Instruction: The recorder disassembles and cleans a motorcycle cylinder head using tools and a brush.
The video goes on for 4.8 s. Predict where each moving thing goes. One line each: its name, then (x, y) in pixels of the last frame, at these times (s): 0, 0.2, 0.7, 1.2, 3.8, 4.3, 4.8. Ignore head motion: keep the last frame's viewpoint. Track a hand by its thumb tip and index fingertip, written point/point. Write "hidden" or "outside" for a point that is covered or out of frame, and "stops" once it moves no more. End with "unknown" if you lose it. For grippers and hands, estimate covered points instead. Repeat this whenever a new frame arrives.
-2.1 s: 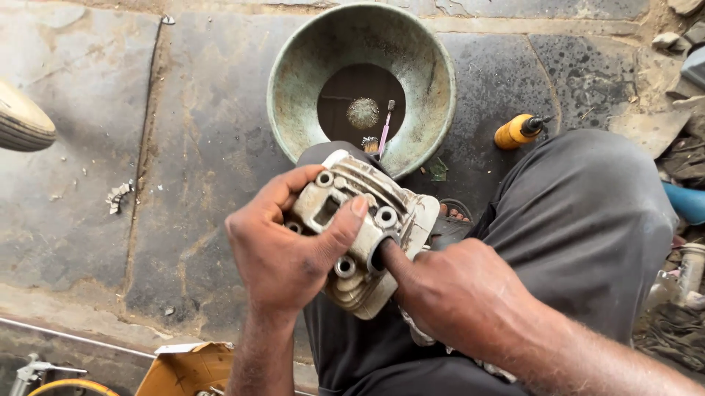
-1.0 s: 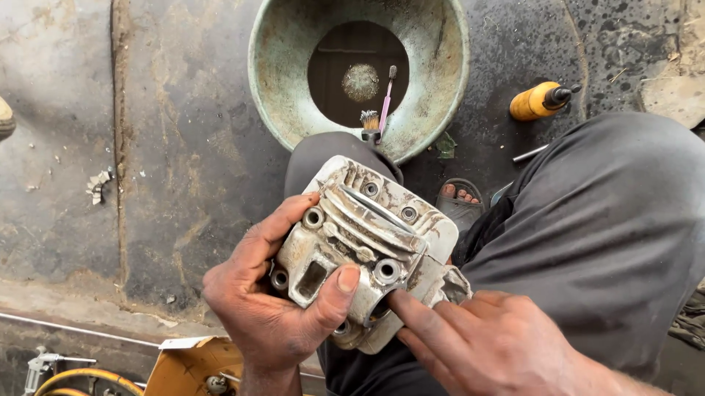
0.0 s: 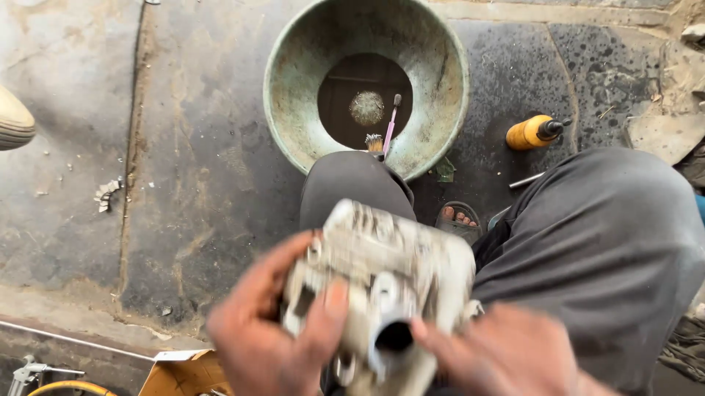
silver finned cylinder head: (380, 291) (377, 304) (403, 300) (386, 307) (442, 380) (442, 380) (394, 357)
crumpled grey cleaning rag: (474, 311) hidden hidden hidden outside stops
left hand: (341, 280)/(315, 234) (331, 310)/(313, 265) (334, 313)/(327, 264) (342, 313)/(321, 274) outside/(421, 388) unknown
right hand: (453, 347)/(426, 318) (443, 367)/(446, 351) (509, 364)/(512, 362) (460, 375)/(489, 375) outside outside outside

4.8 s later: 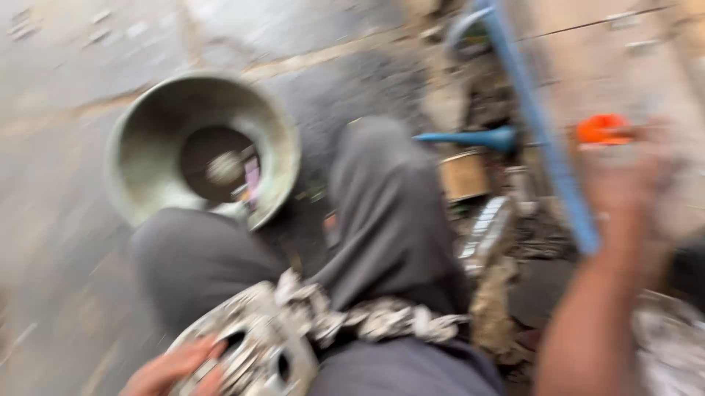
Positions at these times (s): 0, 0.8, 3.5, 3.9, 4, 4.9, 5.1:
silver finned cylinder head: (249, 354) (243, 370) (227, 361) stops
small valve stem seal: hidden (200, 373) hidden (322, 322) (321, 317) (302, 323) (307, 321)
right hand: (543, 173)/(556, 158) (333, 368)/(286, 371) (596, 144)/(611, 139) (522, 192)/(521, 153) (450, 272)/(442, 229) (327, 326)/(308, 319) (333, 336)/(317, 321)

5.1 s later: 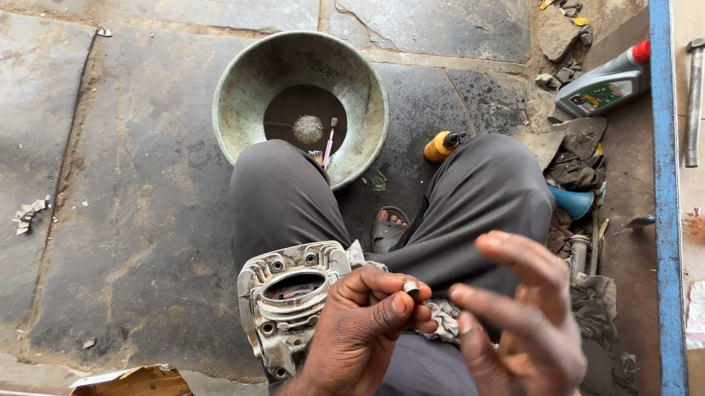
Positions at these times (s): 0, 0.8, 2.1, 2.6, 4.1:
silver finned cylinder head: (292, 303) (292, 303) (292, 303) (292, 303) (319, 293)
small valve stem seal: (411, 288) (389, 297) (428, 285) (366, 320) hidden
left hand: (399, 298)/(400, 286) (374, 309)/(376, 294) (413, 293)/(425, 292) (360, 327)/(365, 312) (366, 349)/(303, 279)
right hand: (457, 310)/(459, 289) outside (433, 310)/(432, 288) (388, 324)/(377, 306) (378, 326)/(376, 315)

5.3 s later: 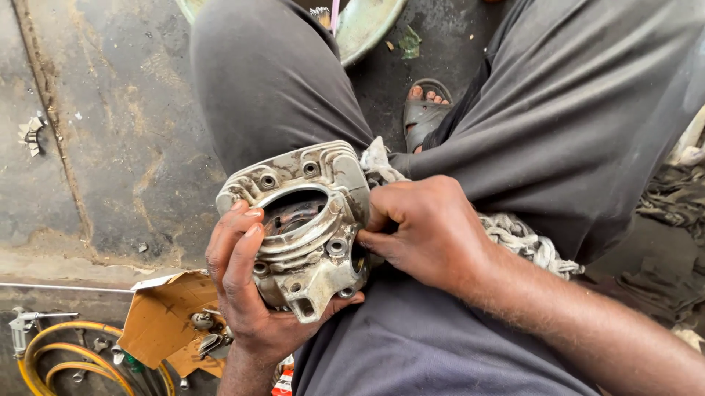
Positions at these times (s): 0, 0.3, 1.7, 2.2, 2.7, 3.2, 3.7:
silver finned cylinder head: (300, 225) (296, 222) (308, 180) (308, 180) (292, 226) (263, 288) (263, 288)
long steel hex bolt: outside outside outside outside outside (514, 339) (418, 344)
crumpled grey cleaning rag: (512, 236) (512, 236) (429, 206) (414, 189) stops
right hand: (362, 235)/(382, 223) (359, 234)/(373, 223) (526, 273)/(507, 238) outside outside (546, 319)/(487, 274) (503, 395)/(454, 325)

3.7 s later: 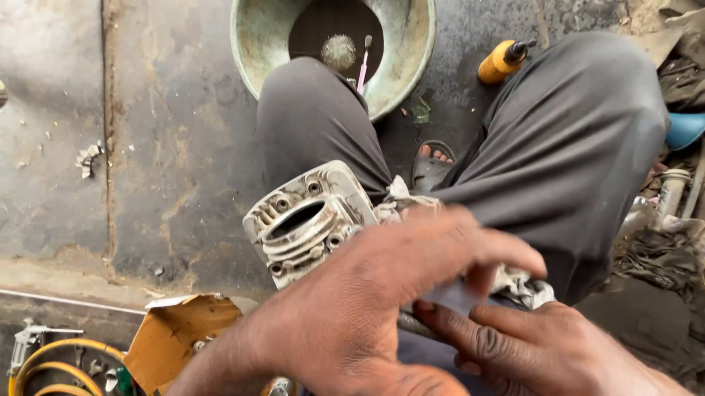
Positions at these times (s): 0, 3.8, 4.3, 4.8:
silver finned cylinder head: (308, 225) (307, 167) (312, 183) (312, 201)
left hand: (443, 373)/(494, 272) (282, 182)/(290, 196) (285, 191)/(297, 210) (266, 219)/(293, 230)

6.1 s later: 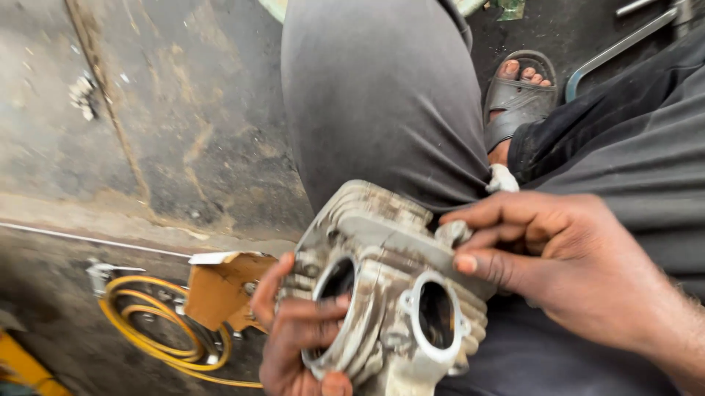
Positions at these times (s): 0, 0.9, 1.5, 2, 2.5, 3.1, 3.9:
silver finned cylinder head: (386, 291) (371, 292) (385, 303) (409, 306) (349, 278) (368, 286) (333, 323)
left hand: (340, 375)/(340, 329) (356, 331)/(347, 332) unknown
right hand: (467, 252)/(452, 216) (419, 297)/(413, 231) (482, 306)/(489, 232) (462, 295)/(478, 219) (449, 282)/(450, 240) (486, 245)/(488, 223) (429, 376)/(403, 270)

